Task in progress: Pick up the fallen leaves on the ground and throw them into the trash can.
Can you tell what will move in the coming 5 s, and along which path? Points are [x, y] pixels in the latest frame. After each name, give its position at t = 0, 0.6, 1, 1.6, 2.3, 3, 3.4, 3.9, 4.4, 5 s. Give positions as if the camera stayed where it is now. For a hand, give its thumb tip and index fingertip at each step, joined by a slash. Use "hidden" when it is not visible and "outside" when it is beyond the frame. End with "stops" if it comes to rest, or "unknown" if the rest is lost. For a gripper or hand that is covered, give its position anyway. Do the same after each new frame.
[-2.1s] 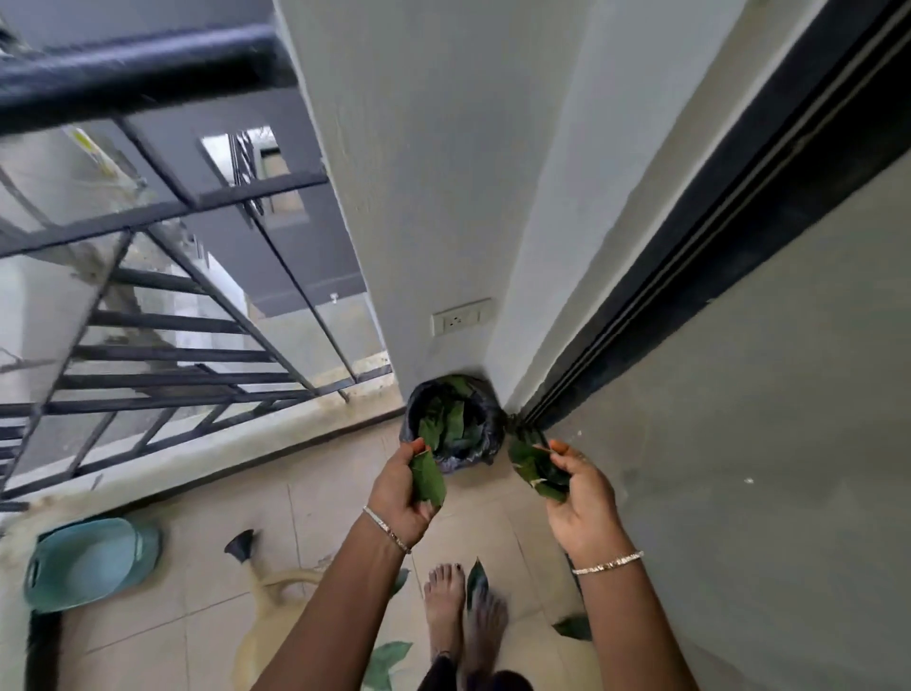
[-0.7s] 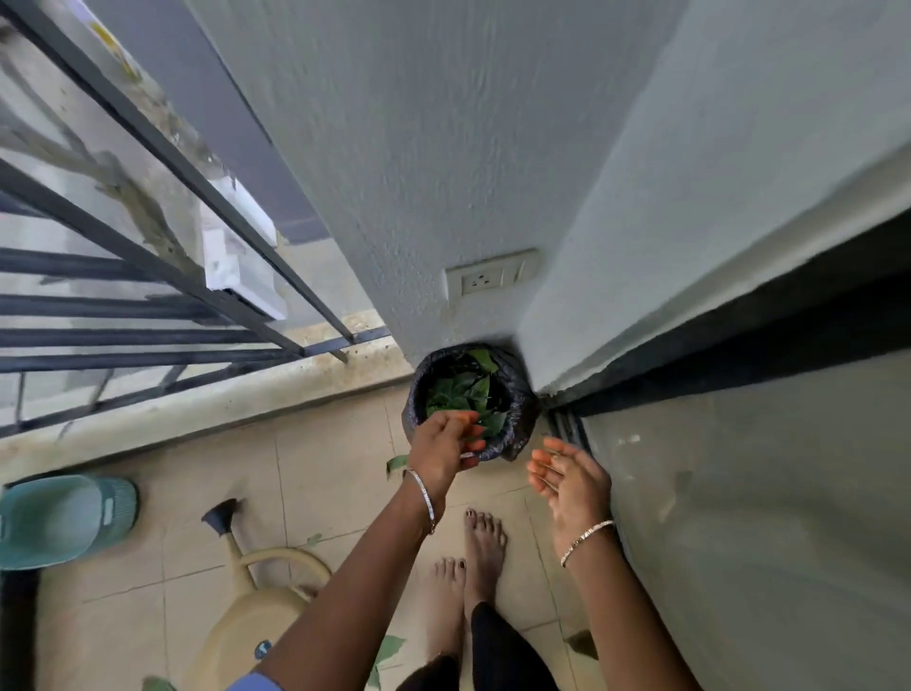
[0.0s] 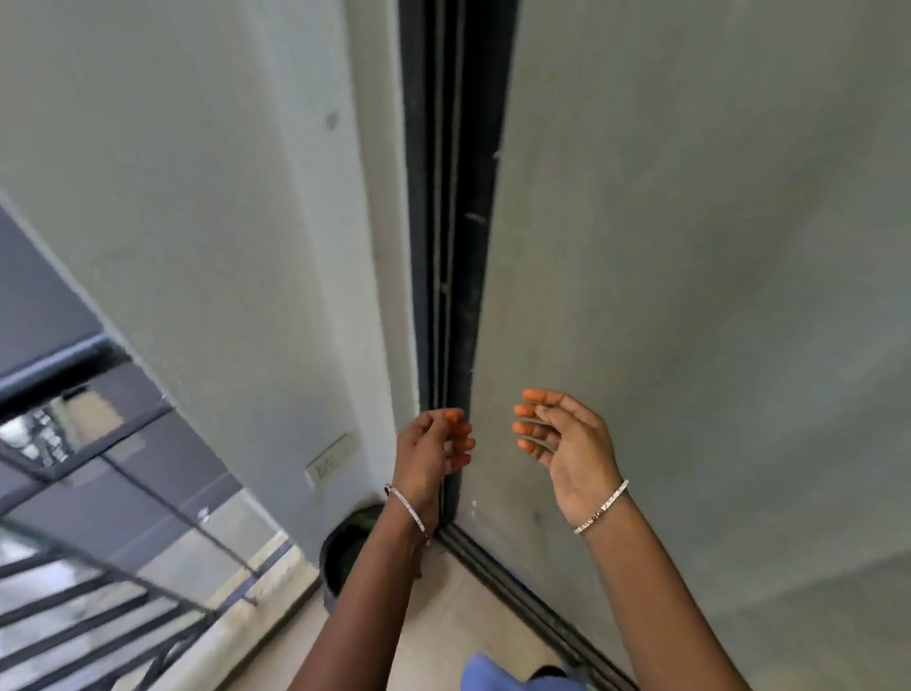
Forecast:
left hand: [452, 424]/[465, 419] outside unknown
right hand: [537, 413]/[524, 398] outside unknown

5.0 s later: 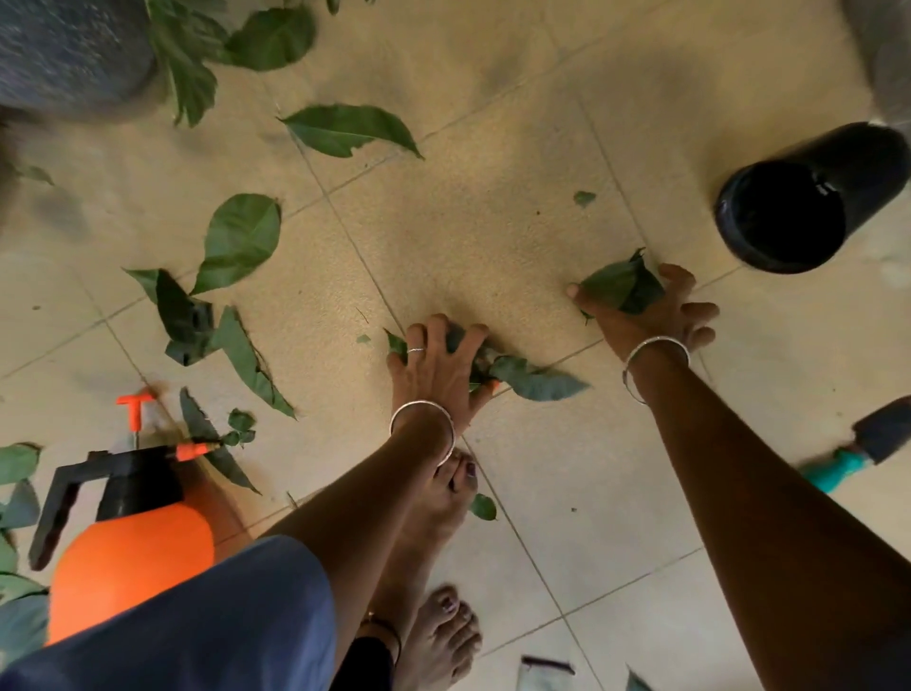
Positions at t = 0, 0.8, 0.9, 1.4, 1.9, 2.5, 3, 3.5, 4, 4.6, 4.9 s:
bunch of green leaves: [458, 356] [413, 363] [412, 366] [416, 383] [402, 502] hidden hidden hidden hidden hidden hidden
bunch of green leaves: [623, 285] [564, 400] [555, 402] [575, 474] outside hidden hidden hidden hidden hidden hidden
left hand: [497, 383]/[476, 330] [406, 359]/[419, 352] [398, 367]/[420, 365] [436, 435]/[434, 434] unknown
right hand: [571, 297]/[660, 274] [579, 397]/[586, 381] [536, 410]/[570, 380] [580, 452]/[559, 464] unknown

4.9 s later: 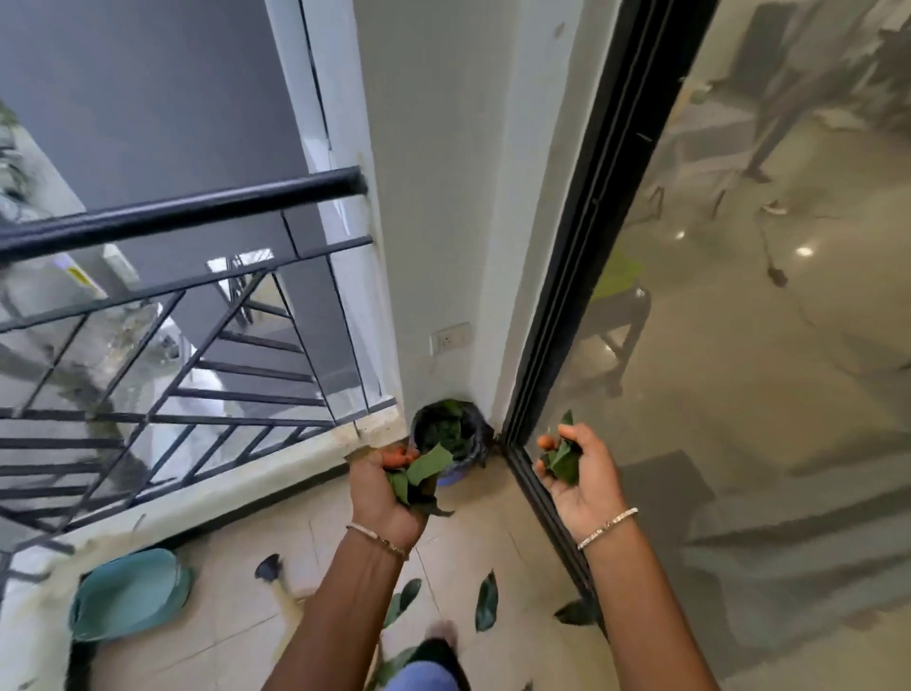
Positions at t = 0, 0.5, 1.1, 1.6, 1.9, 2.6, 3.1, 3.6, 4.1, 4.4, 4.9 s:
bunch of green leaves: [420, 477] [440, 394] [441, 426] [436, 431] [438, 433] [438, 433] [438, 433] hidden hidden hidden hidden
bunch of green leaves: [562, 457] [499, 383] [455, 430] hidden hidden hidden hidden hidden hidden hidden hidden
left hand: [408, 465]/[396, 465] [433, 386]/[426, 374] [440, 417]/[437, 410] [434, 426]/[427, 422] [428, 445]/[427, 439] [426, 476]/[427, 469] [422, 545]/[420, 534] outside outside unknown
right hand: [555, 431]/[560, 433] [489, 373]/[492, 373] [451, 424]/[457, 420] [460, 408]/[449, 407] [456, 427]/[448, 425] [463, 438]/[453, 440] [447, 487]/[438, 491] [434, 559]/[422, 570] outside outside unknown

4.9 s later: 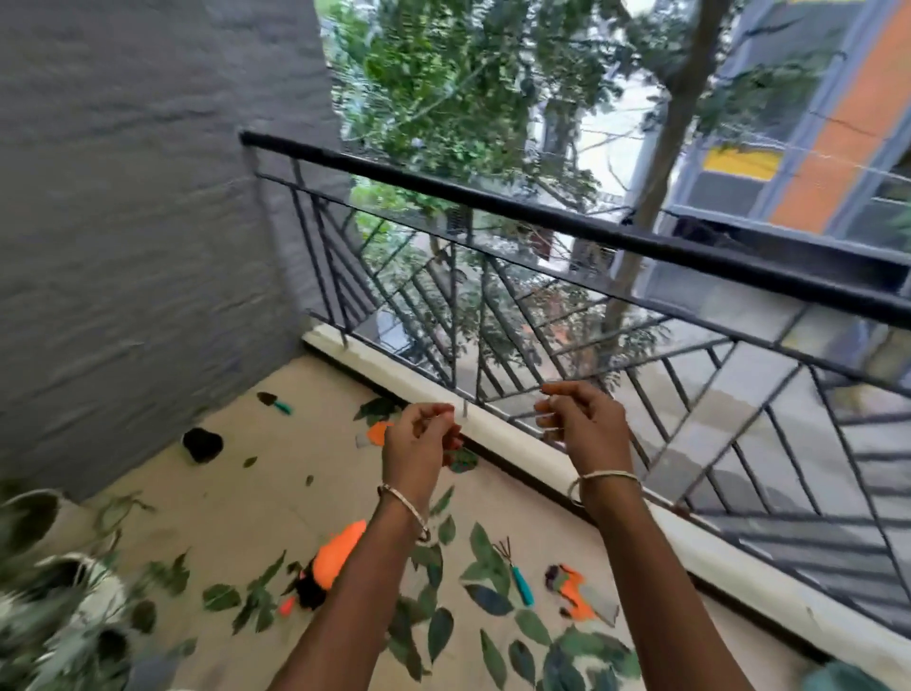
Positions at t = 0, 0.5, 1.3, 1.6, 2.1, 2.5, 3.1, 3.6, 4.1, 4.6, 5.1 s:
bunch of dark green leaves: [376, 409] [376, 409] [376, 409] [376, 409] [376, 409] [378, 407] [359, 409] [359, 441] [358, 445] [365, 397] [363, 315]
bunch of green leaves: [419, 450] [419, 450] [419, 450] [419, 450] [419, 450] [419, 450] [419, 450] [409, 451] [408, 455] [412, 395] [419, 311]
left hand: [445, 417]/[451, 413] [334, 383]/[338, 379] [318, 338]/[320, 339] [335, 372]/[336, 373] [362, 409]/[355, 406] [383, 408]/[370, 401] [364, 408]/[359, 409] [357, 438]/[354, 436] [355, 444]/[352, 436] [357, 394]/[359, 396] [355, 305]/[362, 302]
right hand: [556, 402]/[542, 394] [432, 335]/[417, 329] [378, 320]/[368, 319] [391, 366]/[384, 366] [402, 401]/[397, 402] [412, 413]/[407, 413] [416, 420]/[411, 420] [386, 442]/[414, 434] [399, 440]/[401, 442] [400, 387]/[396, 383] [403, 303]/[399, 296]

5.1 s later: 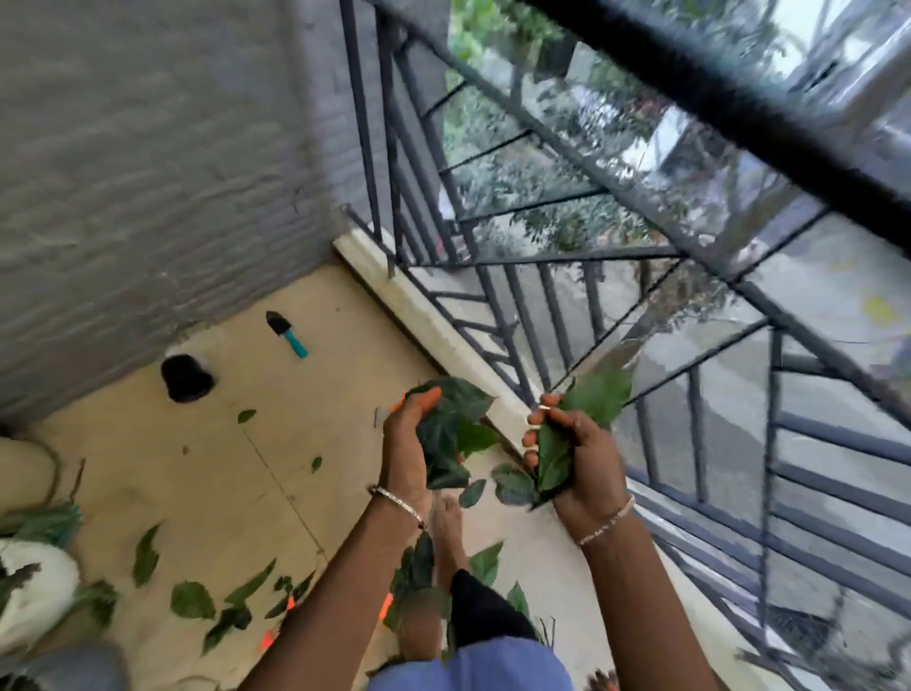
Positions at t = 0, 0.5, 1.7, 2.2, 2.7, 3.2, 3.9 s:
bunch of dark green leaves: [451, 427] [785, 545] hidden hidden hidden outside outside
bunch of green leaves: [572, 427] outside hidden hidden hidden outside outside
left hand: [436, 392]/[456, 397] [815, 463]/[800, 464] unknown
right hand: [548, 414]/[544, 402] outside unknown

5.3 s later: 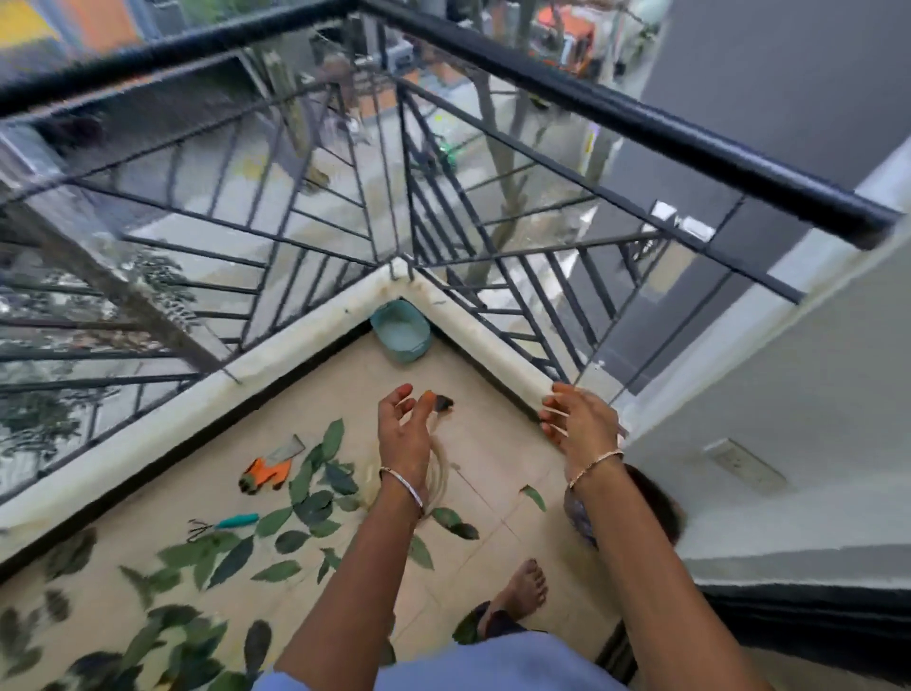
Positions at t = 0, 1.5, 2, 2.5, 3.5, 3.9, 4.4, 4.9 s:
small bunch of green leaves: hidden outside outside outside [20, 620] [19, 640] outside outside
small bunch of green leaves: hidden [60, 556] [60, 556] [60, 556] [63, 569] [76, 595] outside outside
left hand: [429, 393]/[415, 388] outside outside outside [26, 616]/[5, 634] [23, 632]/[18, 635] outside outside
right hand: [557, 399]/[552, 391] outside outside outside [47, 607]/[47, 566] [58, 602]/[59, 596] outside outside

